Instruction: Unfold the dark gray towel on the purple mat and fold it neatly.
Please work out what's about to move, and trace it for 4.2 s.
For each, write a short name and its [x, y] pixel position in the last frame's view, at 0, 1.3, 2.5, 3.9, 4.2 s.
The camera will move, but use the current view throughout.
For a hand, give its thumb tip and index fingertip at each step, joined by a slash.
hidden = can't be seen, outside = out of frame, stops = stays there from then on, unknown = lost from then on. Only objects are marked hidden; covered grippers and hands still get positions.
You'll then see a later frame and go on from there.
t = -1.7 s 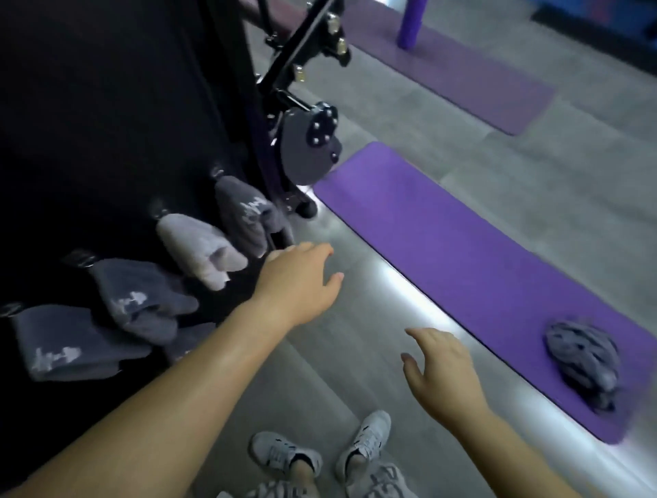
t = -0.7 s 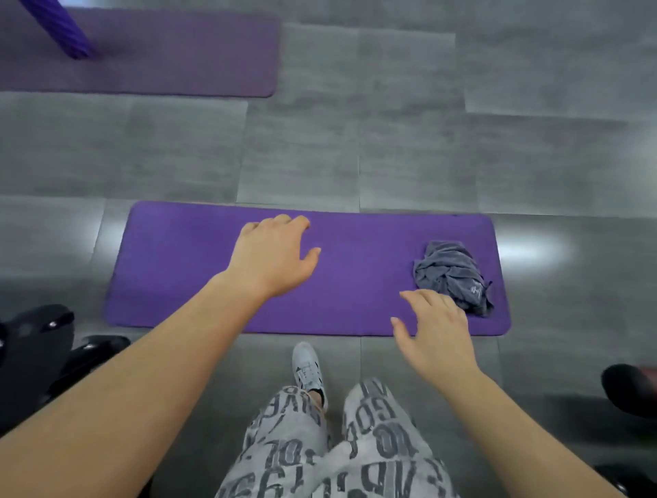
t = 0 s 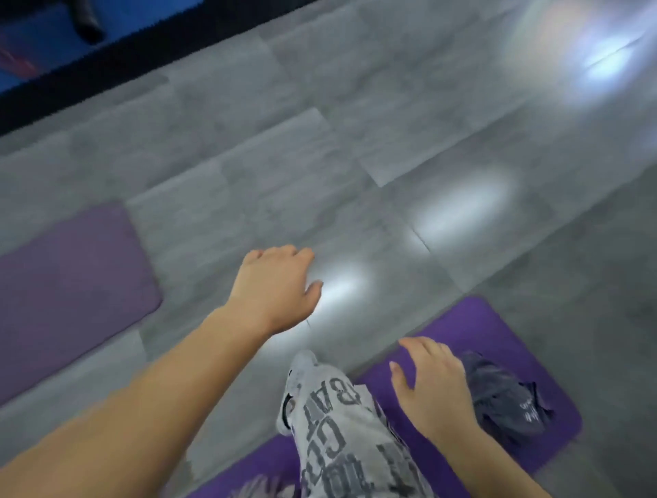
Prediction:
dark gray towel with white logo: [505, 400] [505, 400] [522, 406] outside outside
left hand: [318, 279]/[306, 262] [496, 361]/[500, 361] [549, 402]/[556, 392] outside outside
right hand: [394, 370]/[402, 349] [467, 392]/[482, 407] [520, 416]/[519, 425] outside outside

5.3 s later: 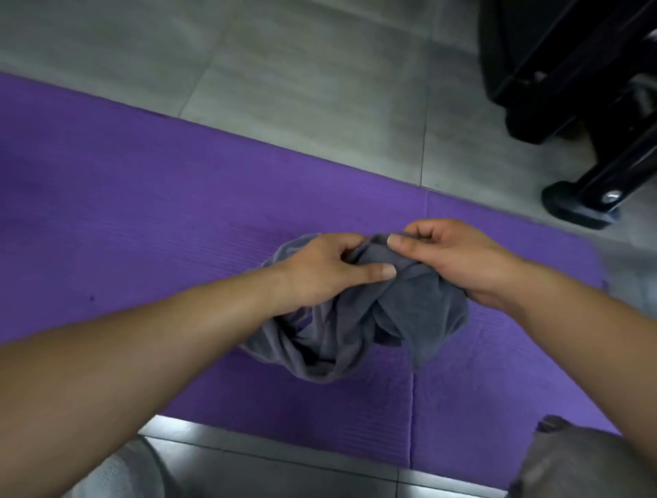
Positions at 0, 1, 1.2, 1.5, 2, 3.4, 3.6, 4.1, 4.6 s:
dark gray towel with white logo: [359, 310] [301, 326] [314, 324] [320, 329] [332, 294] [301, 306] [290, 298] [263, 302] [228, 329]
left hand: [390, 269]/[387, 256] [356, 282]/[350, 273] [350, 280]/[345, 274] [354, 310]/[357, 296] [294, 257]/[292, 240] [305, 222]/[337, 224] [269, 200]/[299, 202] [225, 207]/[242, 227] [79, 285]/[104, 298]
right hand: [385, 240]/[388, 252] [366, 253]/[353, 248] [385, 237]/[373, 239] [394, 237]/[356, 262] [425, 224]/[419, 232] [350, 275]/[355, 280] [354, 274]/[345, 251] [289, 291]/[279, 270] [280, 295]/[278, 290]

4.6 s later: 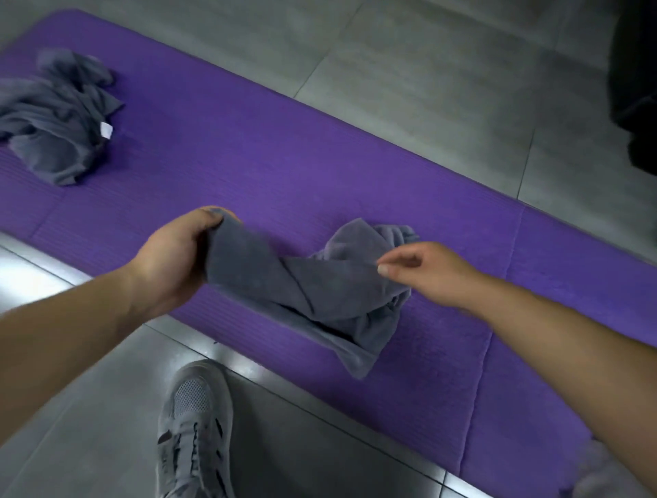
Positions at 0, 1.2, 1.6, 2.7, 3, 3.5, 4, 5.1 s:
dark gray towel with white logo: [323, 290] [290, 233] [271, 219] [267, 221] [284, 218] [309, 229] [317, 225] [390, 256]
left hand: [227, 219]/[244, 233] [96, 219]/[101, 225] [105, 199]/[89, 191] [347, 184]/[350, 184] [330, 169]/[334, 167] [413, 217]/[413, 218] [411, 205]/[410, 206] [487, 239]/[479, 231]
right hand: [376, 269]/[373, 265] [247, 77]/[249, 82] [206, 102]/[217, 86] [353, 197]/[352, 197] [391, 219]/[391, 237] [426, 252]/[422, 244] [461, 258]/[455, 255] [574, 276]/[546, 266]

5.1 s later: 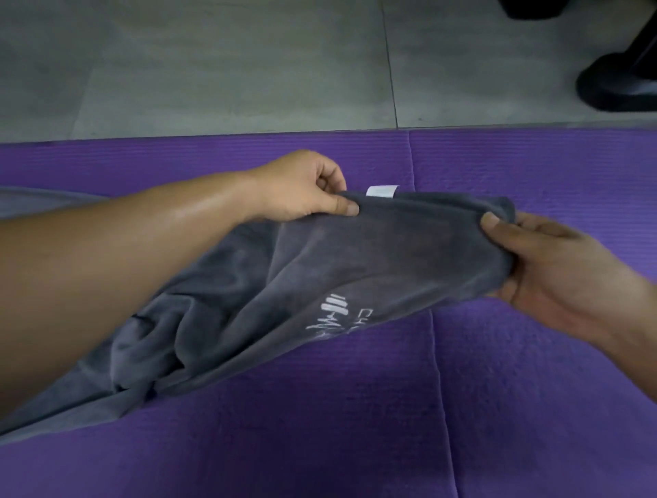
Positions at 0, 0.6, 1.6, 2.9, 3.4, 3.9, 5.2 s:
dark gray towel with white logo: [257, 293] [296, 285] [267, 276] [289, 303] [282, 308] [294, 325] [166, 321]
left hand: [358, 213]/[343, 206] [353, 176]/[349, 158] [376, 269]/[361, 226] [412, 293]/[394, 261] [375, 268]/[377, 245] [315, 200]/[315, 197] outside
right hand: [478, 218]/[440, 217] [455, 170]/[474, 165] [497, 304]/[508, 327] [560, 339]/[559, 354] [522, 316]/[539, 316] [481, 194]/[484, 196] [79, 261]/[83, 258]

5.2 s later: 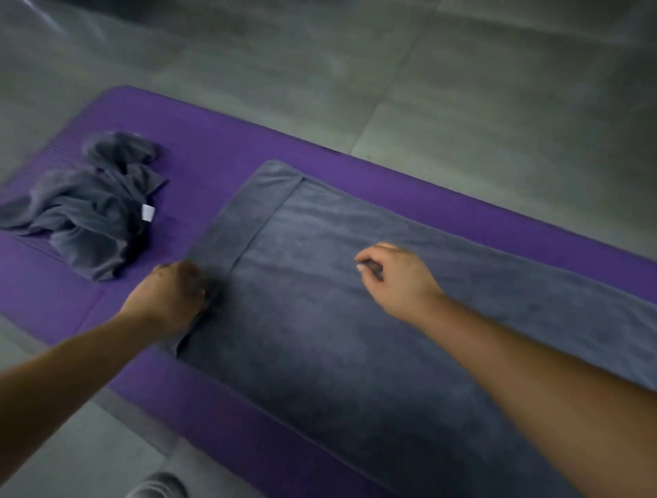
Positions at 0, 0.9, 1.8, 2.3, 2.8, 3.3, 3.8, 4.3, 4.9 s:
dark gray towel with white logo: [411, 354] [309, 297] [399, 354] [507, 372] [547, 393] [547, 391] outside [590, 448] [552, 438]
left hand: [202, 291]/[197, 297] [140, 325]/[135, 333] [227, 448]/[223, 441] outside outside outside [421, 453]/[375, 465] [361, 461]/[354, 456] [345, 418]/[317, 409]
right hand: [361, 268]/[357, 265] [264, 164]/[268, 164] [381, 129]/[389, 140] outside outside outside [570, 394]/[541, 370] [486, 256]/[489, 239] [436, 253]/[429, 235]

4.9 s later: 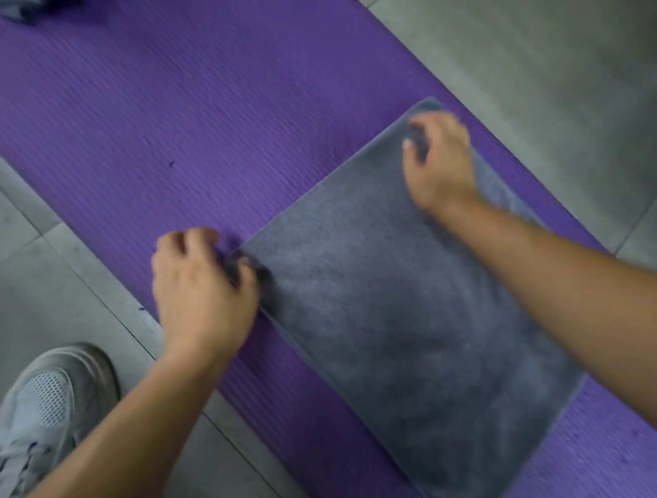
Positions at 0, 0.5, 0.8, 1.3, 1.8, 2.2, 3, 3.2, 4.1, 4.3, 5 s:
dark gray towel with white logo: [416, 308] [416, 308] [416, 308] [398, 284] [461, 318] [464, 331] [458, 335] [469, 348] [467, 353] [465, 351] [369, 238]
left hand: [245, 256]/[219, 240] [314, 292]/[283, 237] [263, 272]/[257, 246] [215, 245]/[213, 259] [345, 375]/[330, 375] outside/[441, 485] outside [448, 445]/[441, 418] [351, 369]/[345, 348] [351, 363]/[336, 371] [252, 258]/[249, 262]
right hand: [409, 144]/[412, 127] [423, 119]/[430, 108] [413, 118]/[401, 110] [432, 74]/[439, 83] [539, 122]/[539, 123] [597, 275]/[584, 259] [592, 303]/[590, 285] [480, 312]/[471, 279] [487, 218]/[480, 207] [491, 213]/[486, 207] [435, 111]/[424, 108]

